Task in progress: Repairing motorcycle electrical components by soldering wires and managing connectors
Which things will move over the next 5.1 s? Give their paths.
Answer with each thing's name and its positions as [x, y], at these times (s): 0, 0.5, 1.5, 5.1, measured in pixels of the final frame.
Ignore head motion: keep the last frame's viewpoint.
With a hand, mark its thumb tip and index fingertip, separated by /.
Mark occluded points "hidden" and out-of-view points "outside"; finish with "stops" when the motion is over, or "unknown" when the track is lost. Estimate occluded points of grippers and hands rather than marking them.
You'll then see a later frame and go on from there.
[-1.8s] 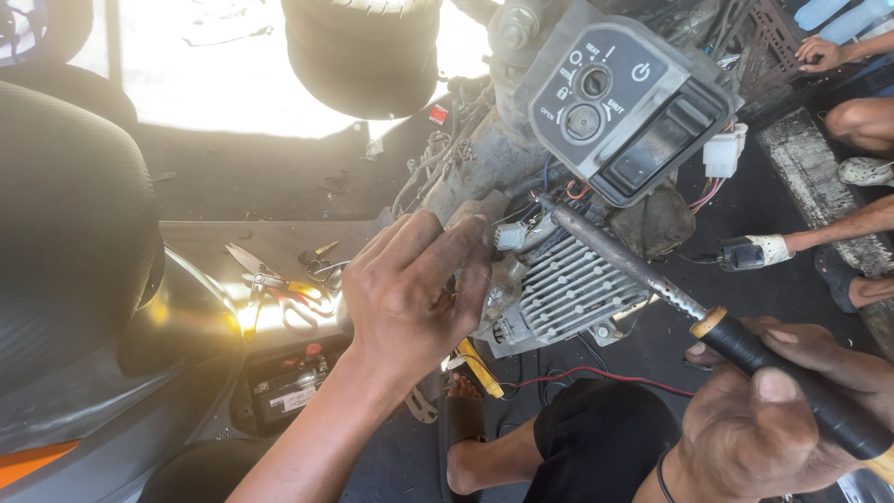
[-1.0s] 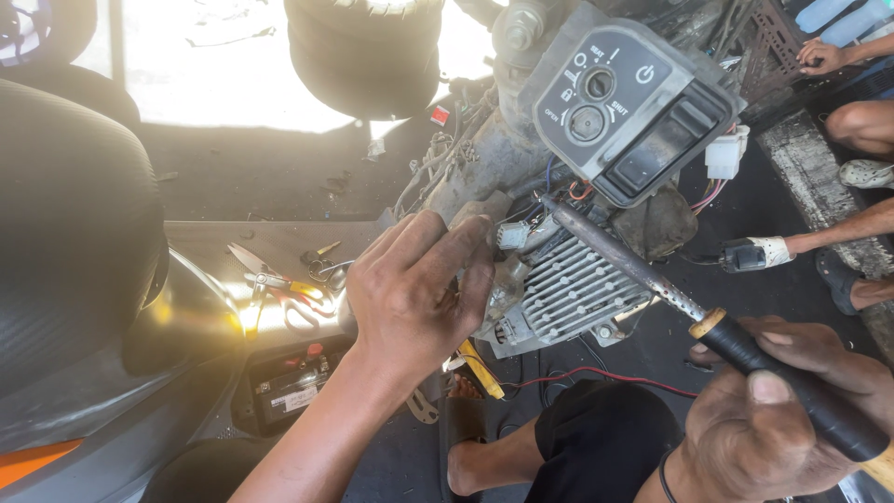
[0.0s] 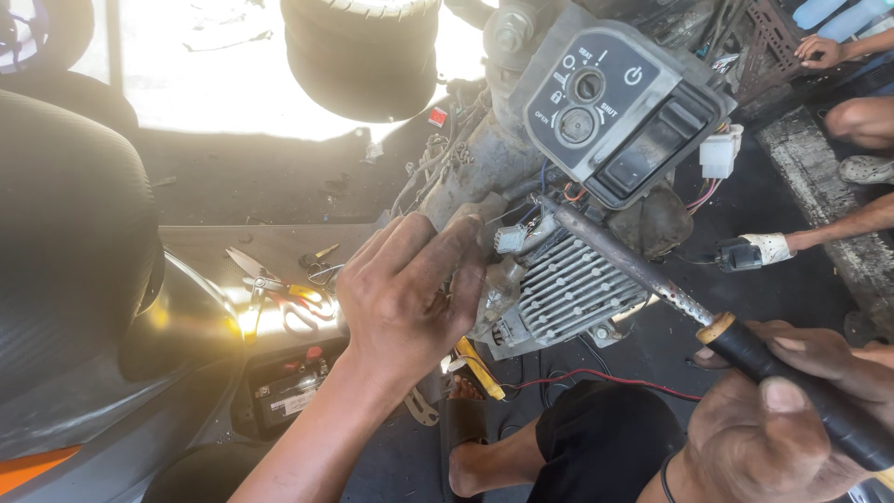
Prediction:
soldering iron with black-taped wooden handle: [715, 330] [730, 341] [753, 330] [732, 270]
thin solder wire: [494, 219] [479, 218] [472, 215] hidden
left hand: [470, 235]/[478, 230] [460, 229]/[465, 230] [456, 229]/[458, 227] [496, 276]/[527, 238]
right hand: [784, 383]/[791, 362] [814, 377]/[801, 394] [831, 379]/[820, 352] [754, 290]/[748, 291]

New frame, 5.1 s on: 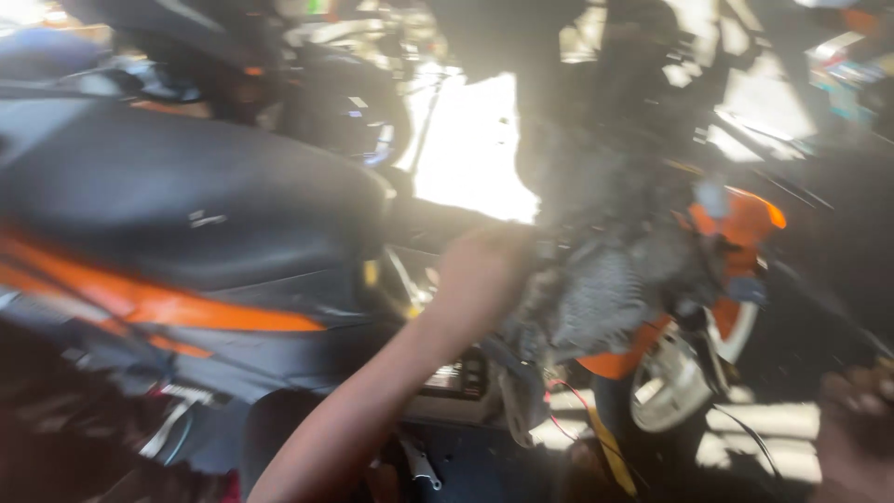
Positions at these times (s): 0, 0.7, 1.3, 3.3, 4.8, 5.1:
soldering iron with black-taped wooden handle: [883, 363] [772, 365] [731, 296] hidden [745, 322] [749, 317]
thin solder wire: hidden [471, 240] hidden hidden [472, 222] [475, 219]
left hand: [517, 262]/[544, 244] [450, 241]/[452, 253] [481, 238]/[489, 220] [457, 291]/[475, 283] [452, 228]/[459, 224] [462, 227]/[465, 222]
right hand: outside [847, 399]/[826, 373] [804, 306]/[790, 302] unknown

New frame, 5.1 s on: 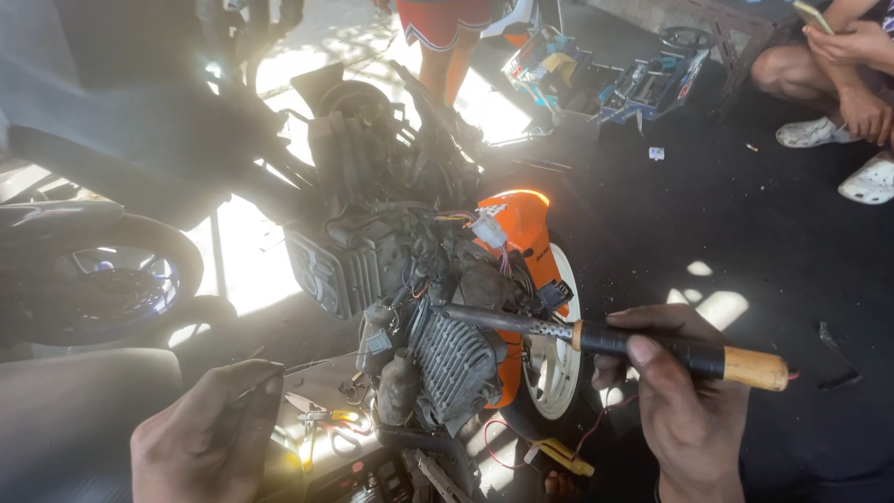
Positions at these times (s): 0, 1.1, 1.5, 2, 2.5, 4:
soldering iron with black-taped wooden handle: [578, 335] [560, 337] [542, 331] [539, 329] [544, 327] [536, 324]
thin solder wire: [293, 369] [320, 344] [329, 335] [331, 327] stops
right hand: [639, 343]/[616, 325] [613, 346]/[593, 324] [600, 334]/[581, 316] [593, 333]/[576, 317] [598, 327]/[581, 314] [586, 323]/[572, 313]

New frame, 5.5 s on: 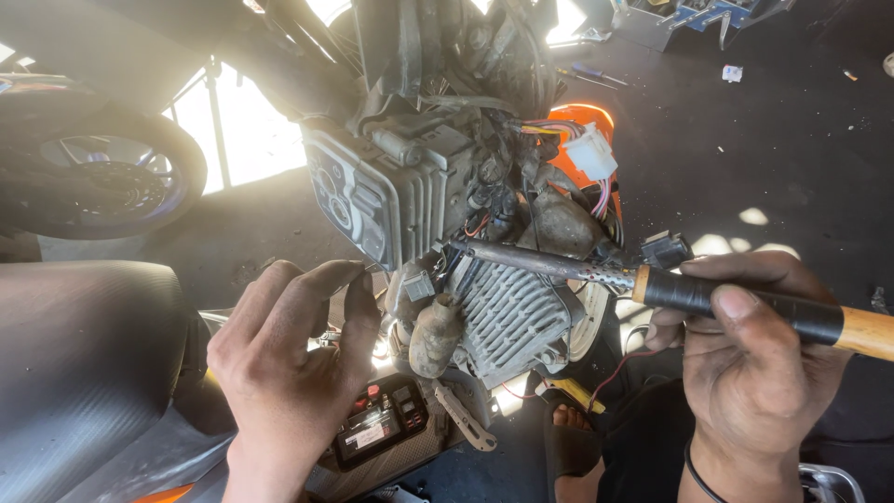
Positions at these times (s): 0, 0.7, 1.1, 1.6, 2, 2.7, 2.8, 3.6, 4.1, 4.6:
soldering iron with black-taped wooden handle: [641, 284] [637, 283] [639, 283] [639, 284] [639, 284] [640, 283] [640, 283] [655, 283] stops
thin solder wire: [374, 265] [381, 265] [383, 263] [382, 263] [384, 263] [365, 255] [352, 255] [373, 259] [385, 259] [385, 264]
left hand: [356, 272]/[361, 279] [370, 272]/[366, 278] [369, 271]/[368, 276] [369, 268]/[367, 276] [369, 270]/[370, 280] [355, 265]/[355, 271] [334, 261]/[339, 270] [361, 268]/[360, 272] [374, 270]/[371, 275] [377, 267]/[374, 274]
right hand: [728, 292]/[697, 272] [723, 290]/[691, 273] [725, 294]/[694, 273] [725, 291]/[695, 273] [726, 292]/[693, 273] [728, 291]/[699, 274] [729, 291]/[698, 271] [749, 297]/[710, 274] [751, 306]/[711, 278] [758, 303]/[717, 276]

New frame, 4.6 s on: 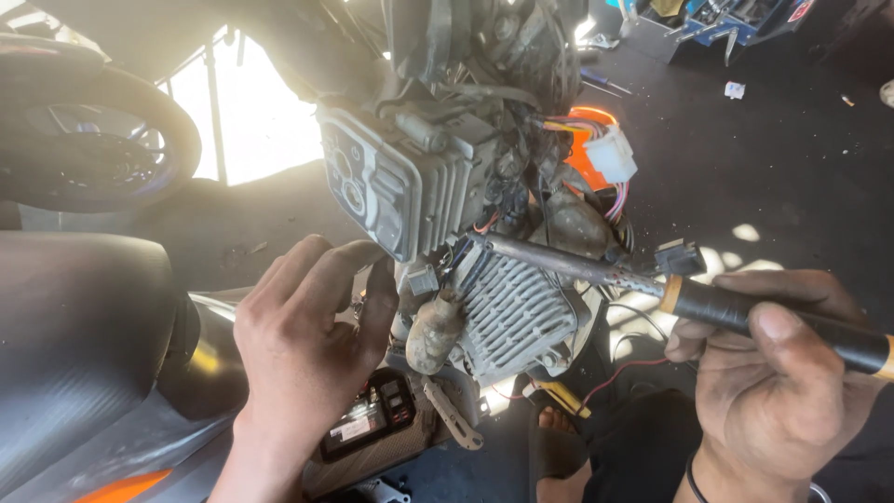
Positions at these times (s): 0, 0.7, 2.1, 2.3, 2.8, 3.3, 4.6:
soldering iron with black-taped wooden handle: [670, 293] [659, 292] [653, 290] stops
right hand: [772, 315]/[730, 285] [754, 313]/[718, 288] [745, 312]/[713, 287] stops

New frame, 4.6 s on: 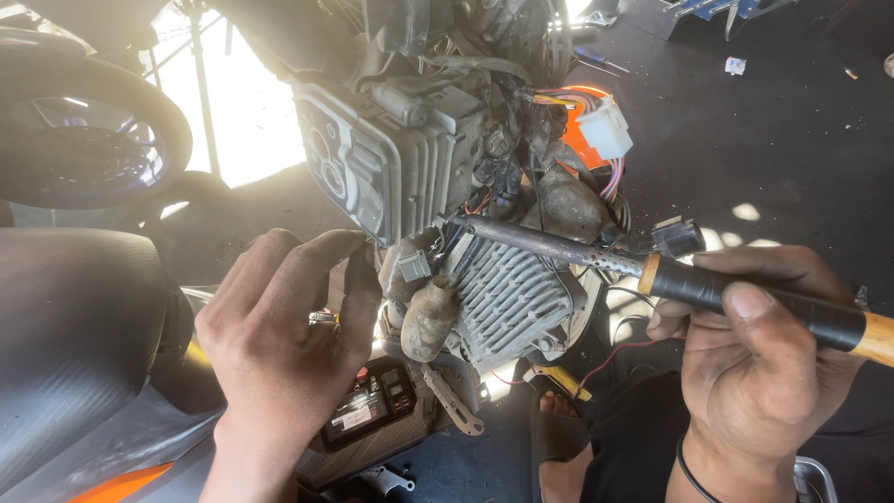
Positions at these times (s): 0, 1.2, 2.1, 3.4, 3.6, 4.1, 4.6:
soldering iron with black-taped wooden handle: [648, 274] [646, 275] [645, 276] [660, 283] [668, 283] [667, 289] [661, 297]
thin solder wire: [376, 238] [388, 242] [391, 243] [390, 244] [392, 244] [362, 230] [392, 263]
left hand: [361, 241]/[359, 251] [381, 245]/[376, 259] [386, 245]/[374, 268] [383, 246]/[373, 265] [390, 245]/[375, 270] [353, 237]/[355, 241] [394, 277]/[386, 266]
right hand: [741, 298]/[711, 269] [740, 299]/[711, 273] [740, 301]/[712, 273] [760, 309]/[726, 278] [768, 310]/[729, 276] [771, 317]/[729, 280] [760, 328]/[722, 290]

